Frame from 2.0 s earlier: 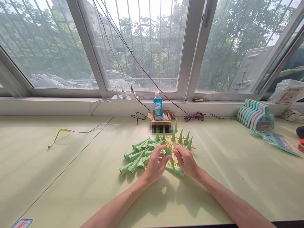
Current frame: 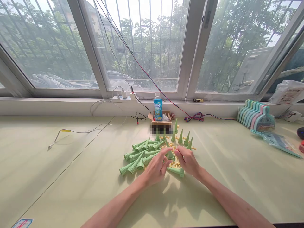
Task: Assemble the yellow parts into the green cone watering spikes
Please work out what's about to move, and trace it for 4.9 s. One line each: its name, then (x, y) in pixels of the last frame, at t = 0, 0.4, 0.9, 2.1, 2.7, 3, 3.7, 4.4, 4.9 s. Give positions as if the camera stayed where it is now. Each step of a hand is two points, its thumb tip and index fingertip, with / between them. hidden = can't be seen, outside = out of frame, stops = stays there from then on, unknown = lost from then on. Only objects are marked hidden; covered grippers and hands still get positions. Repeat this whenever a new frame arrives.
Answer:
left hand: (170, 161)/(173, 150) (168, 160)/(176, 151) (164, 151)/(166, 147) (172, 159)/(169, 150) (162, 148)/(165, 147) (166, 150)/(167, 148) (169, 156)/(168, 148) (169, 155)/(167, 148) (169, 151)/(169, 151)
right hand: (176, 151)/(179, 159) (176, 151)/(179, 159) (177, 150)/(175, 155) (175, 152)/(179, 160) (176, 152)/(174, 155) (174, 153)/(172, 155) (174, 152)/(176, 159) (176, 149)/(177, 157) (175, 153)/(173, 157)

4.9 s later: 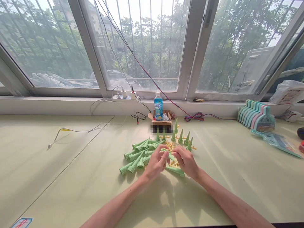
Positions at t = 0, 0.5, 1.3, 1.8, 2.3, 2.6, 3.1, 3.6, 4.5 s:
left hand: (169, 151)/(170, 151) (172, 158)/(169, 149) (163, 148)/(168, 148) (168, 151)/(169, 149) (171, 159)/(169, 149) (171, 159)/(172, 149) (167, 148)/(168, 149) (170, 151)/(170, 150) (173, 158)/(169, 151)
right hand: (175, 152)/(173, 157) (175, 152)/(178, 159) (177, 150)/(176, 155) (175, 153)/(175, 159) (175, 151)/(179, 160) (175, 150)/(179, 159) (176, 150)/(176, 156) (175, 151)/(177, 159) (177, 150)/(180, 159)

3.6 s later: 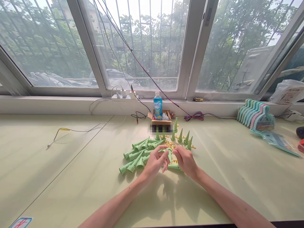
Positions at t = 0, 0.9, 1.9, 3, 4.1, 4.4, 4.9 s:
left hand: (169, 151)/(169, 149) (172, 158)/(168, 150) (168, 151)/(171, 165) (169, 153)/(169, 150) (173, 158)/(169, 162) (171, 158)/(172, 160) (173, 159)/(171, 162)

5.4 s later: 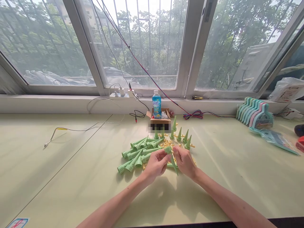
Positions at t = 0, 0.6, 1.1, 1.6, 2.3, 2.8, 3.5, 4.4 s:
green cone watering spike: (171, 156) (170, 155) (167, 152) (166, 150) (163, 148) (163, 150) (164, 152) (164, 155)
small yellow valve part: hidden hidden hidden hidden hidden hidden (169, 153) (170, 147)
left hand: (173, 155)/(171, 160) (170, 151)/(168, 160) (169, 152)/(168, 149) (170, 151)/(170, 150) (167, 151)/(164, 154) (167, 152)/(163, 158) (166, 154)/(164, 157) (168, 155)/(166, 158)
right hand: (174, 148)/(176, 158) (174, 148)/(177, 157) (173, 146)/(178, 156) (172, 146)/(178, 157) (176, 143)/(176, 147) (172, 151)/(169, 150) (171, 155)/(167, 152) (173, 148)/(171, 148)

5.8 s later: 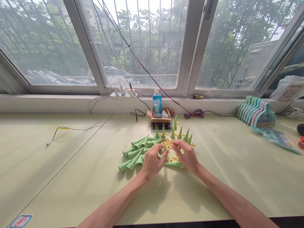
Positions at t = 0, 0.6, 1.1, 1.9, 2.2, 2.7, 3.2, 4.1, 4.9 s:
small yellow valve part: (171, 144) (171, 143) (171, 145) (169, 148) (168, 148) (168, 149) (168, 150) stops
left hand: (167, 150)/(165, 151) (168, 155)/(167, 159) (165, 146)/(164, 152) (166, 146)/(165, 151) (168, 148)/(167, 151) stops
right hand: (174, 145)/(172, 148) (174, 145)/(170, 146) (174, 146)/(171, 148) (172, 149)/(169, 152) (172, 149)/(169, 151) (171, 150)/(168, 151) (171, 150)/(171, 154) (172, 151)/(170, 154) (171, 151)/(172, 156)

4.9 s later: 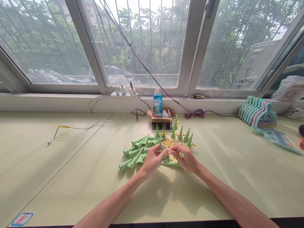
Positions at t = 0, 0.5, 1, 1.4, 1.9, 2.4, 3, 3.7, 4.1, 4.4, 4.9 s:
right hand: (172, 151)/(172, 156) (172, 151)/(181, 159) (172, 151)/(171, 154) (172, 150)/(179, 159) (171, 152)/(171, 156) (171, 151)/(172, 156) (171, 151)/(171, 154) (171, 151)/(172, 155) (171, 150)/(172, 155) (171, 151)/(175, 158) (171, 152)/(170, 154)

